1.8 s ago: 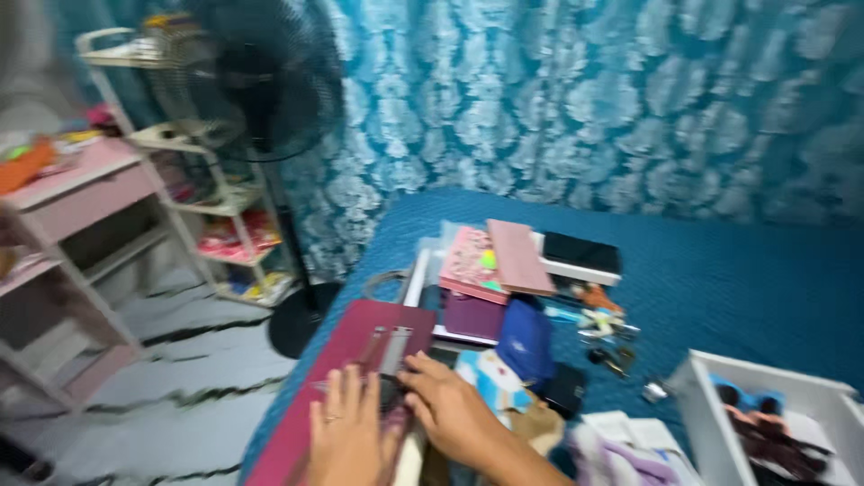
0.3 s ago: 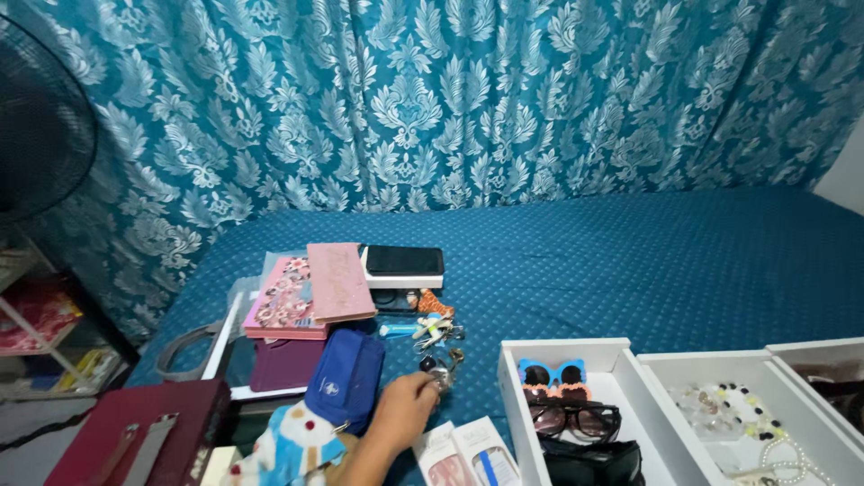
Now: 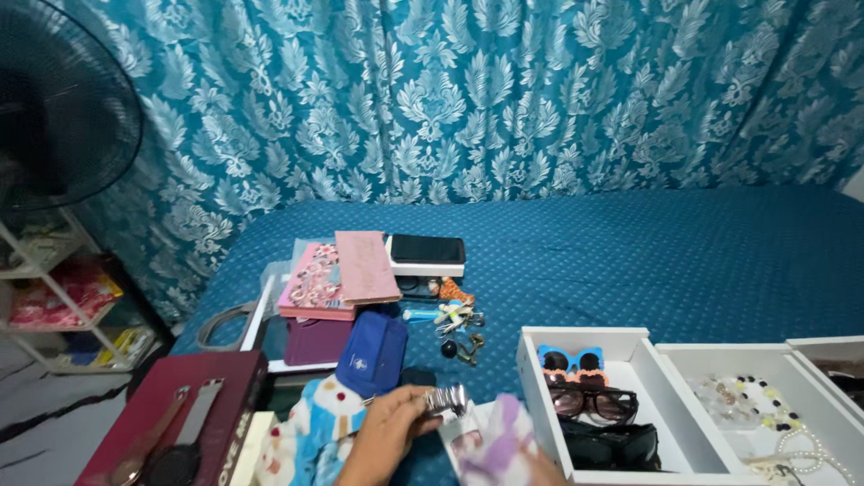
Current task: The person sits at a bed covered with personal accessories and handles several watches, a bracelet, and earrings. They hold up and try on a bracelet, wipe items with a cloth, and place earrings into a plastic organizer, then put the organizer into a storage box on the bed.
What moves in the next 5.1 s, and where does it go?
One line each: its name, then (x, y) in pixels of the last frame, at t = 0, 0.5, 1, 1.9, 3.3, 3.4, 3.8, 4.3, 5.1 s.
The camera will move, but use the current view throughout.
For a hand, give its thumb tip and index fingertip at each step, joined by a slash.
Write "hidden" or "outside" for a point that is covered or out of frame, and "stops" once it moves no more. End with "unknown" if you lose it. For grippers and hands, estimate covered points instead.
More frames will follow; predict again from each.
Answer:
silver metal watch with dark dial: (445, 400) hidden hidden hidden hidden hidden (433, 465) (423, 452) (405, 445)
purple and white striped cloth: (497, 446) (466, 467) (465, 482) (459, 479) (466, 471) (471, 472) (501, 478) (506, 480) (474, 471)
left hand: (423, 401)/(441, 401) outside/(436, 476) outside outside/(457, 470) outside/(472, 469) outside/(471, 469) outside/(431, 453) (429, 465)/(433, 439) (403, 446)/(436, 431)
right hand: (482, 427)/(482, 409) (462, 462)/(462, 430) outside/(466, 442) outside/(461, 444) (468, 474)/(465, 441) (487, 463)/(478, 430) (512, 446)/(519, 406) (527, 429)/(523, 399) (471, 454)/(465, 430)

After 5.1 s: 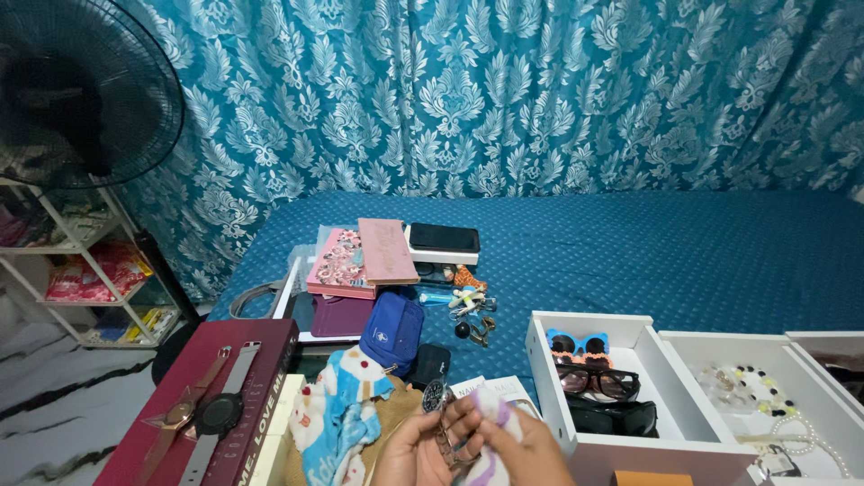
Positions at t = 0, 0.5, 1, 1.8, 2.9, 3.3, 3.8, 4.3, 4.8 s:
silver metal watch with dark dial: (435, 400) (451, 393) (435, 405) (482, 447) (462, 446) (451, 413) (458, 410) (458, 432) (443, 395)
purple and white striped cloth: (493, 432) (460, 440) (496, 442) (477, 399) (506, 424) (474, 413) (463, 441) (485, 419) (463, 424)
left hand: (429, 410)/(457, 399) (415, 394)/(463, 384) (409, 389)/(439, 382) (476, 468)/(485, 413) (420, 402)/(452, 381) (390, 394)/(441, 368) (384, 383)/(434, 361) (375, 390)/(437, 362) (399, 396)/(461, 383)
right hand: (489, 422)/(482, 403) (467, 450)/(462, 425) (499, 442)/(494, 425) (481, 412)/(473, 395) (501, 392)/(501, 375) (472, 434)/(472, 417) (464, 454)/(461, 436) (479, 420)/(483, 393) (449, 433)/(462, 407)

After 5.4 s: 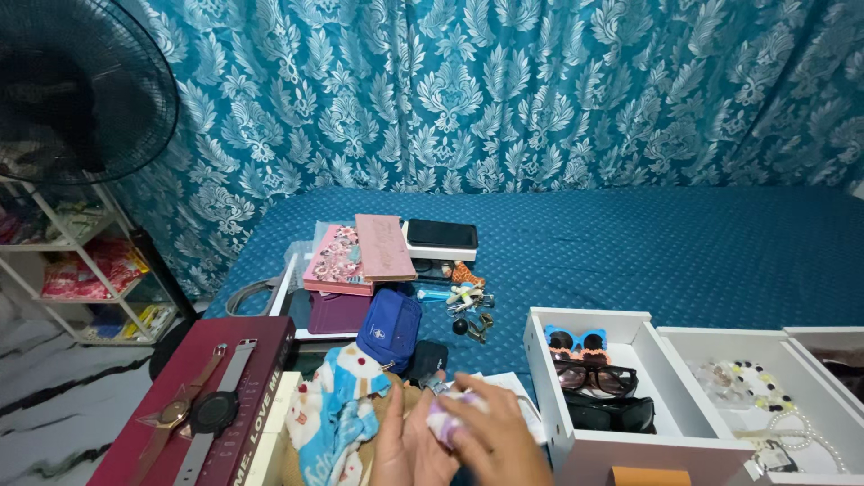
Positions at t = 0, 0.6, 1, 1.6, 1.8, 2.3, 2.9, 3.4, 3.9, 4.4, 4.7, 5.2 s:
silver metal watch with dark dial: (439, 385) (436, 406) (437, 401) (434, 425) (459, 449) (465, 448) (423, 441) (402, 467) (348, 439) outside outside outside
purple and white striped cloth: (452, 417) (447, 440) (450, 427) (450, 443) (457, 417) (482, 418) (491, 405) stops
left hand: (394, 387)/(452, 374) (398, 393)/(448, 389) (407, 397)/(452, 396) (403, 400)/(443, 396) (405, 400)/(445, 397) (415, 399)/(458, 391) (435, 471)/(451, 418) (423, 479)/(431, 423) (363, 464)/(359, 459) outside outside outside
right hand: (465, 422)/(456, 391) (447, 450)/(440, 424) (458, 441)/(449, 418) (453, 446)/(444, 421) (467, 419)/(461, 400) (469, 413)/(469, 395) (441, 453)/(428, 429) (433, 473)/(446, 453) (403, 405)/(417, 415) (238, 434)/(240, 424) (162, 443)/(158, 430) (168, 442)/(161, 432)

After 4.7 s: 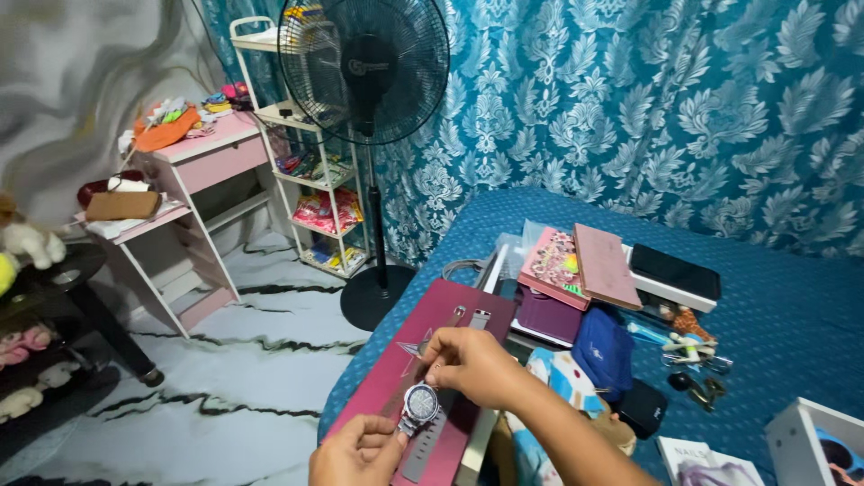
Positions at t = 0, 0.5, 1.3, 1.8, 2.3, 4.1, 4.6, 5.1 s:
gold metal watch: (706, 392) (706, 392) (706, 392) (706, 392) (706, 392) (709, 413) (681, 471) (677, 485)
purple and white striped cloth: (713, 474) (713, 474) hidden hidden hidden hidden outside outside
rose-gold watch with brown strap: (420, 370) (420, 370) (420, 370) (425, 339) (422, 337) (380, 339) stops
left hand: (403, 435)/(389, 427) (401, 431)/(388, 414) (441, 377)/(430, 338) (437, 337)/(425, 317) (430, 331)/(420, 325) (701, 419)/(702, 407) outside/(680, 454) outside/(664, 481)
right hand: (430, 380)/(428, 367) (424, 379)/(420, 368) (454, 385)/(455, 345) (461, 380)/(458, 350) (457, 382)/(455, 351) outside outside/(759, 474) outside/(716, 484)

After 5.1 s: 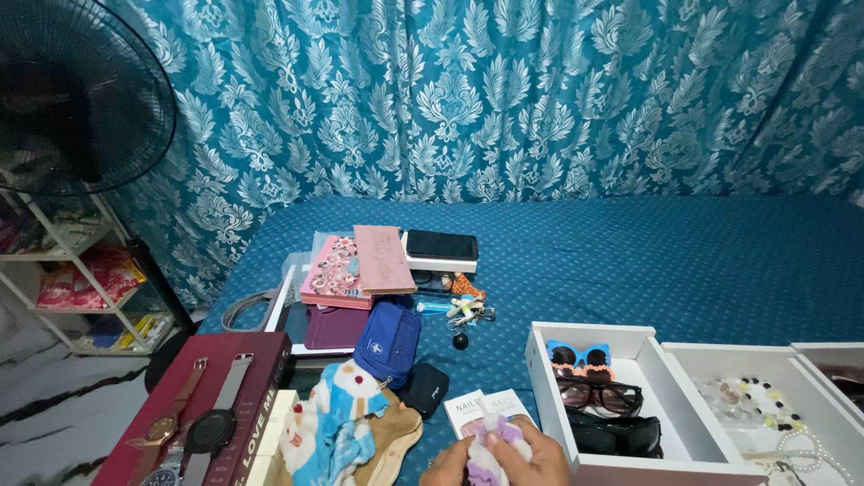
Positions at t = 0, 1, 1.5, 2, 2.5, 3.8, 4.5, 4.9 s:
gold metal watch: (471, 438) (467, 471) (463, 433) (461, 429) (459, 425) (459, 433) (426, 463) (412, 420)
purple and white striped cloth: (493, 451) (499, 448) (513, 449) (493, 462) (487, 468) (482, 470) outside (504, 478)
left hand: (474, 461)/(471, 435) (482, 465)/(477, 432) (456, 449)/(463, 416) (458, 447)/(486, 421) (453, 436)/(460, 445) (461, 451)/(468, 436) (415, 436)/(430, 437) (419, 424)/(422, 399)
right hand: (490, 441)/(488, 425) (499, 433)/(501, 422) (524, 424)/(518, 408) (491, 447)/(482, 418) (485, 449)/(478, 430) (469, 468)/(471, 438) outside/(469, 478) (512, 446)/(509, 443)

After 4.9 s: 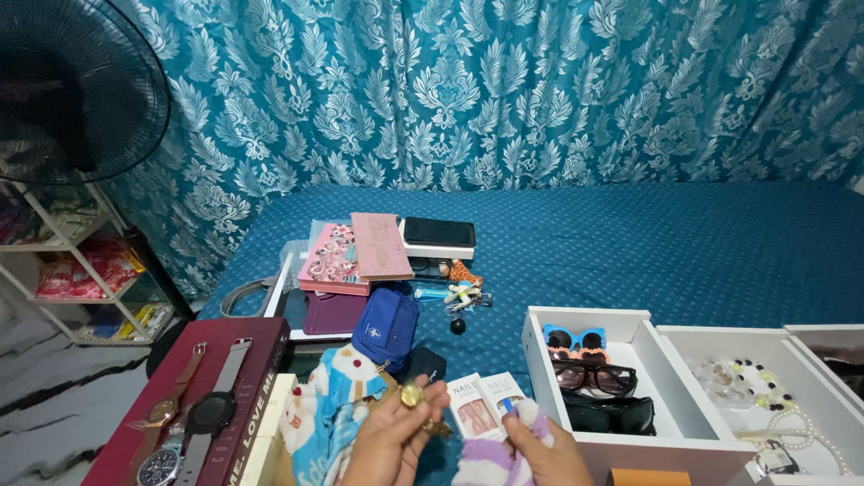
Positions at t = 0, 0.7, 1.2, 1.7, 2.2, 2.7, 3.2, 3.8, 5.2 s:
gold metal watch: (412, 397) (427, 373) (438, 385) (434, 391) (433, 414) (453, 423) (470, 431) (449, 417) (432, 415)
purple and white striped cloth: (502, 452) (456, 423) (451, 427) (464, 453) (517, 426) (481, 421) (509, 428) (491, 429) (485, 429)
left hand: (419, 401)/(422, 377) (427, 378)/(454, 361) (396, 377)/(447, 361) (386, 368)/(458, 369) (434, 407)/(454, 389) (482, 454)/(492, 393) (475, 461)/(489, 410) (465, 457)/(460, 386) (471, 438)/(465, 400)
right hand: (510, 421)/(506, 419) (454, 434)/(460, 409) (457, 432)/(454, 412) (467, 460)/(461, 441) (516, 397)/(514, 384) (481, 393)/(478, 379) (509, 383)/(506, 370) (490, 418)/(487, 388) (477, 408)/(467, 400)

